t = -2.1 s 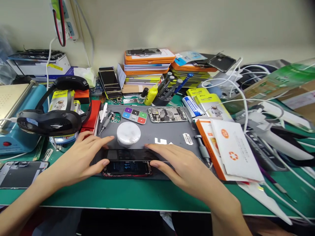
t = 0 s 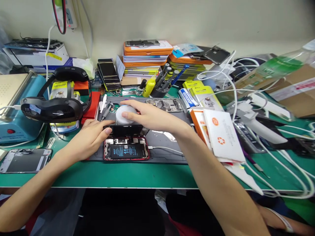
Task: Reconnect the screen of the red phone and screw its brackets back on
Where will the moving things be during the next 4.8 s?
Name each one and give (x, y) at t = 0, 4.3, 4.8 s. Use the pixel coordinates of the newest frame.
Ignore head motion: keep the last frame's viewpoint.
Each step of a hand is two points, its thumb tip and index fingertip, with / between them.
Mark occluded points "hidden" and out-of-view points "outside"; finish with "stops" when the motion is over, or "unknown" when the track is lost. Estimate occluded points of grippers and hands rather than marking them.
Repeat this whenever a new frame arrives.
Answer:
right hand: (121, 114)/(118, 103) (168, 131)/(164, 131) (169, 126)/(169, 125)

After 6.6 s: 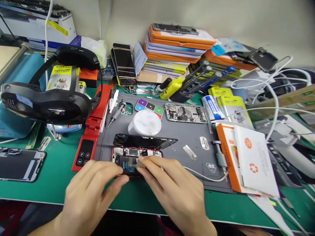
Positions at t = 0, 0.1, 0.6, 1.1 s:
left hand: (121, 176)/(121, 175) (119, 175)/(124, 174) (124, 165)/(128, 154) (115, 159)/(121, 149)
right hand: (144, 165)/(140, 159) (143, 157)/(139, 152) (140, 154)/(136, 147) (151, 157)/(147, 152)

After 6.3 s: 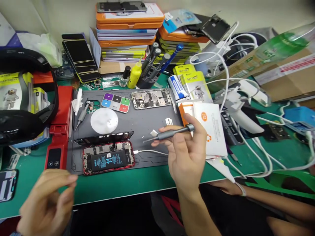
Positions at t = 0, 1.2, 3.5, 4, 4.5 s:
gray precision screwdriver: (170, 134) (112, 166) hidden hidden hidden
right hand: (170, 135)/(180, 117) (110, 169)/(117, 143) unknown

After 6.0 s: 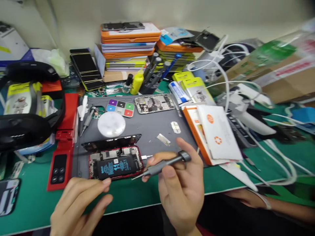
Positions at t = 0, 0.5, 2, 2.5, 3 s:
gray precision screwdriver: (162, 166) (118, 176) (112, 178) (112, 177) (114, 175)
left hand: (102, 188)/(109, 181) (98, 199)/(102, 194) (99, 212)/(104, 202) (100, 213)/(104, 203) (100, 212)/(105, 200)
right hand: (168, 162)/(180, 139) (122, 173)/(126, 149) (115, 172)/(118, 151) (113, 172)/(117, 151) (115, 168)/(119, 149)

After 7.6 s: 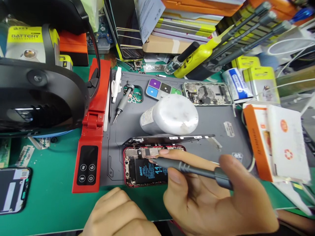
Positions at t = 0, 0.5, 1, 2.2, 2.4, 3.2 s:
gray precision screwdriver: (190, 169) (192, 166) (213, 172) (197, 191) (195, 190) (195, 187)
right hand: (165, 164)/(231, 161) (173, 160)/(257, 150) (202, 169)/(251, 137) (203, 191)/(222, 156) (202, 189)/(219, 155) (200, 182)/(210, 149)

